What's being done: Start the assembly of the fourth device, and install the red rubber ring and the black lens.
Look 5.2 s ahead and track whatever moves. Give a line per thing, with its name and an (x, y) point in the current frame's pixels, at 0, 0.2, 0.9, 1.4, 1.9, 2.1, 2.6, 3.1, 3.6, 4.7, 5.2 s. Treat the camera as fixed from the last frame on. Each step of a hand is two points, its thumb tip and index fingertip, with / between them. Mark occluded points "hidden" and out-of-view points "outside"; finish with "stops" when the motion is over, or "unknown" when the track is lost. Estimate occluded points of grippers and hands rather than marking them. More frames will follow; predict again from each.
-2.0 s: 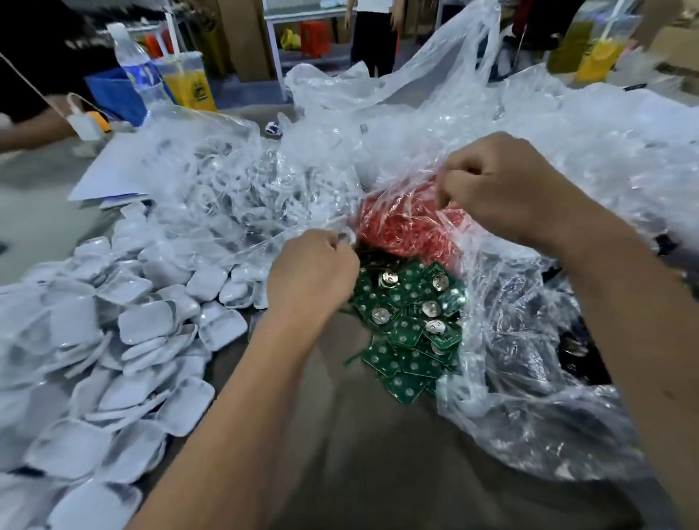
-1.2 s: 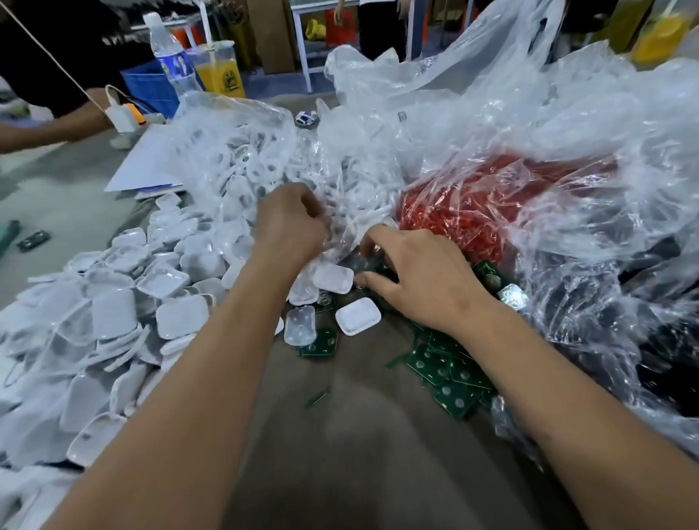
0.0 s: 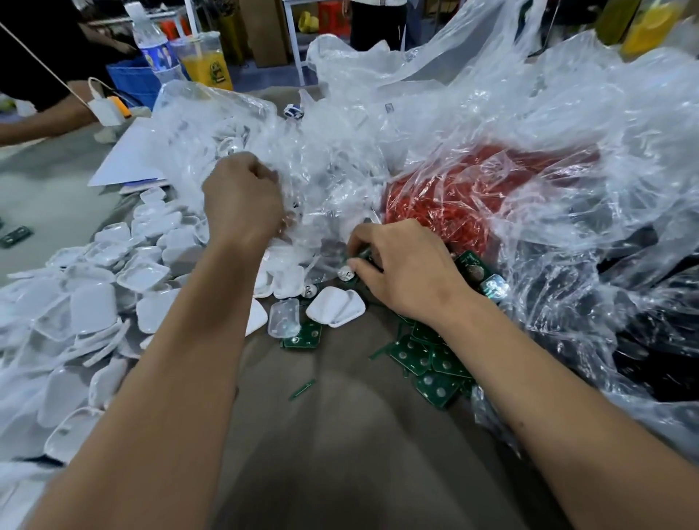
white plastic front shell with two holes: hidden hidden hidden hidden (408, 177) (411, 236) (423, 234) (349, 232) (360, 251) (349, 240) (347, 238)
red rubber ring: hidden hidden hidden hidden hidden hidden (516, 125) (375, 216) (383, 220) (380, 218) (370, 213)
left hand: (257, 186)/(270, 189) (232, 145)/(236, 151) (282, 210)/(269, 210) (233, 138)/(232, 181) (414, 153)/(402, 146) (406, 222)/(406, 221) (409, 224)/(415, 224) (343, 235)/(356, 218) (384, 247)/(378, 241) (375, 227)/(374, 230) (372, 226)/(370, 228)
right hand: (346, 254)/(348, 250) (348, 252)/(348, 246) (352, 256)/(350, 251) (350, 247)/(351, 245) (530, 158)/(533, 153) (475, 189)/(488, 178) (510, 127)/(521, 122) (385, 218)/(381, 215) (395, 218)/(383, 214) (393, 215)/(386, 210) (378, 228)/(378, 223)

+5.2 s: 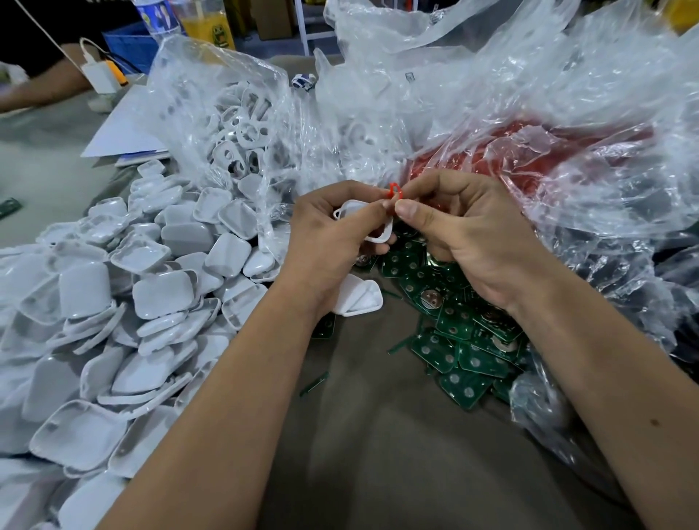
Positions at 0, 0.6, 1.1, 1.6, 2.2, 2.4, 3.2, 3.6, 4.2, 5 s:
white plastic front shell with two holes: (366, 220) (371, 203) (370, 217) (386, 214) (386, 214) (388, 223) (391, 228) (397, 229) (394, 211) (396, 204)
red rubber ring: (393, 191) (411, 182) (403, 190) (393, 207) (394, 207) (393, 208) (396, 209) (398, 207) (395, 198) (394, 195)
left hand: (394, 206)/(392, 209) (397, 194)/(393, 209) (354, 198)/(376, 198) (382, 234)/(397, 191) (384, 234)/(392, 194) (378, 207)/(390, 195) (388, 212)/(393, 200) (388, 216)/(395, 201) (387, 206)/(394, 183) (398, 199)/(399, 189)
right hand: (403, 208)/(402, 203) (419, 193)/(413, 184) (403, 202)/(407, 182) (391, 215)/(397, 193) (393, 214)/(398, 196) (392, 218)/(397, 198) (391, 219)/(397, 202) (395, 219)/(400, 203) (417, 188)/(411, 203) (410, 188)/(405, 192)

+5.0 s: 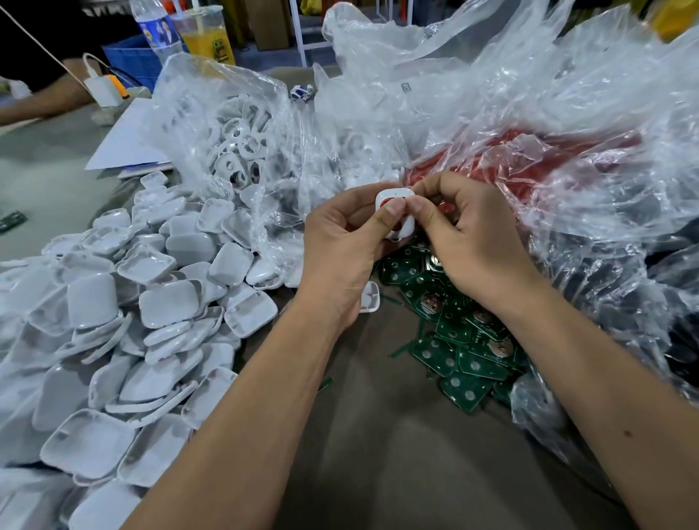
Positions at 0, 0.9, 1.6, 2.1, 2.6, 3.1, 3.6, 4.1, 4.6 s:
white plastic front shell with two holes: (395, 212) (395, 228) (445, 220) (620, 243) (412, 225) (365, 234) (366, 223) stops
red rubber ring: (393, 203) (395, 215) hidden hidden (414, 212) (367, 221) (369, 213) (372, 216) (362, 214)
left hand: (397, 207)/(398, 197) (362, 191)/(394, 214) (437, 191)/(442, 197) (600, 215)/(635, 219) (395, 197)/(427, 184) (349, 199)/(380, 211) (346, 200)/(379, 188) (391, 229)/(379, 198) (343, 197)/(383, 220)
right hand: (408, 196)/(404, 199) (403, 215)/(409, 226) (448, 217)/(456, 221) (666, 367)/(672, 344) (508, 232)/(475, 238) (413, 220)/(411, 210) (408, 228)/(402, 206) (418, 209)/(412, 202) (406, 227)/(410, 212)

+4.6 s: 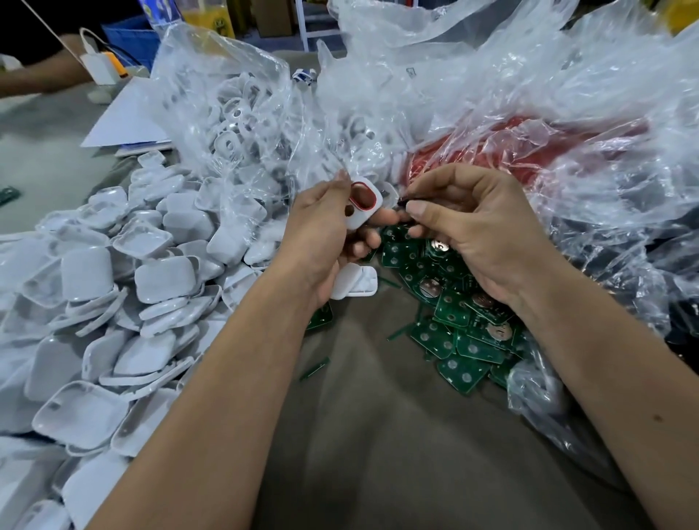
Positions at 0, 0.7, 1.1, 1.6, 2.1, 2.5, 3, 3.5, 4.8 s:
white plastic front shell with two holes: (362, 203) (355, 190) (395, 189) (400, 205) (411, 192) (405, 193) (418, 175) (382, 181) (446, 155)
red rubber ring: (363, 196) (355, 186) (400, 185) (410, 202) (421, 186) (415, 189) hidden hidden (453, 160)
black oval lens: (405, 202) (398, 209) (403, 189) (410, 202) (421, 186) (415, 189) hidden hidden (453, 160)
left hand: (344, 177)/(383, 201) (341, 164)/(359, 188) (382, 185)/(396, 182) (392, 198)/(407, 198) (405, 205)/(416, 190) (399, 202)/(405, 191) (404, 167)/(412, 181) (385, 177)/(388, 178) (445, 157)/(439, 146)
right hand: (407, 210)/(411, 194) (399, 222)/(399, 193) (414, 202)/(415, 186) (409, 203)/(412, 187) (422, 192)/(433, 177) (430, 189)/(426, 172) (419, 190)/(431, 159) (407, 186)/(392, 167) (457, 116)/(466, 116)

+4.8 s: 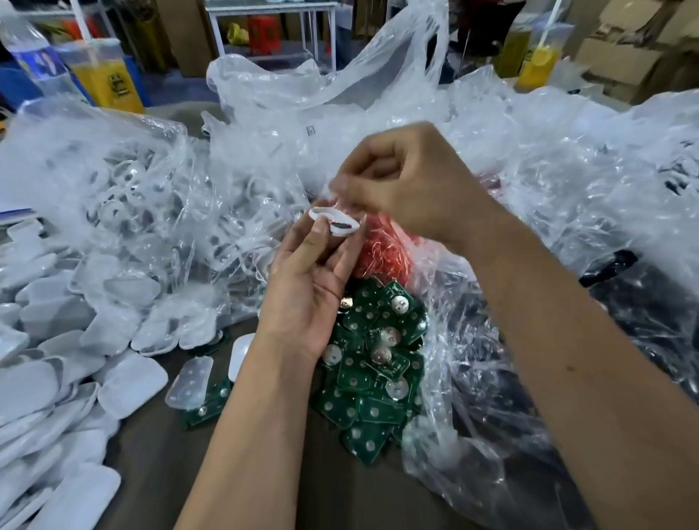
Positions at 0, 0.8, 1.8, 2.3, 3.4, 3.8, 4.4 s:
white plastic front shell with two holes: (334, 221) (335, 221) (335, 226) (323, 237) (321, 269) stops
red rubber ring: (341, 225) (338, 225) (340, 229) (329, 243) (328, 280) hidden hidden
black oval lens: (341, 225) (340, 226) (340, 229) (329, 243) (328, 280) stops
small white button: hidden hidden hidden (335, 221) (332, 240) (330, 249) (322, 258)
left hand: (330, 226)/(329, 211) (328, 221)/(328, 207) (330, 228)/(326, 215) (316, 241)/(317, 222) (325, 283)/(330, 254) stops
right hand: (334, 190)/(344, 188) (443, 141)/(449, 132) (447, 97)/(459, 102) (340, 211)/(351, 214) (336, 243)/(331, 236) (334, 247)/(333, 241) (322, 259)/(321, 249)

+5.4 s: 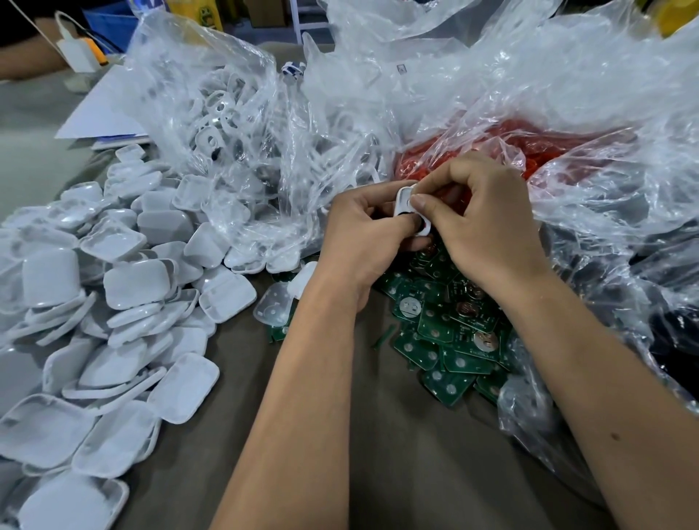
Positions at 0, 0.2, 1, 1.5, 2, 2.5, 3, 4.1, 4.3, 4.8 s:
white plastic front shell with two holes: (411, 210) (413, 208) (441, 184) (415, 168) (412, 169) (391, 130) (375, 146) (383, 159) (384, 158) (373, 155)
red rubber ring: hidden hidden (443, 197) (419, 178) (416, 180) (398, 138) (380, 152) (387, 166) (388, 165) (377, 162)
black oval lens: (419, 224) (420, 222) (443, 197) (419, 178) (416, 180) (398, 138) (379, 152) (387, 166) (388, 165) (377, 162)
small white button: (411, 198) (414, 198) (437, 170) (412, 159) (409, 159) (387, 118) (371, 136) (380, 150) (381, 149) (370, 146)
left hand: (418, 222)/(425, 189) (417, 222)/(423, 190) (427, 188)/(442, 163) (407, 171)/(416, 156) (405, 173)/(410, 153) (365, 132)/(386, 112) (360, 149)/(380, 127) (373, 157)/(389, 141) (373, 156)/(389, 139) (363, 155)/(375, 136)
right hand: (414, 200)/(417, 194) (413, 198)/(427, 192) (438, 166)/(450, 166) (485, 122)/(465, 153) (441, 145)/(422, 171) (438, 154)/(422, 178) (508, 148)/(522, 113) (505, 128)/(522, 93) (507, 132)/(516, 105) (409, 255)/(401, 225)

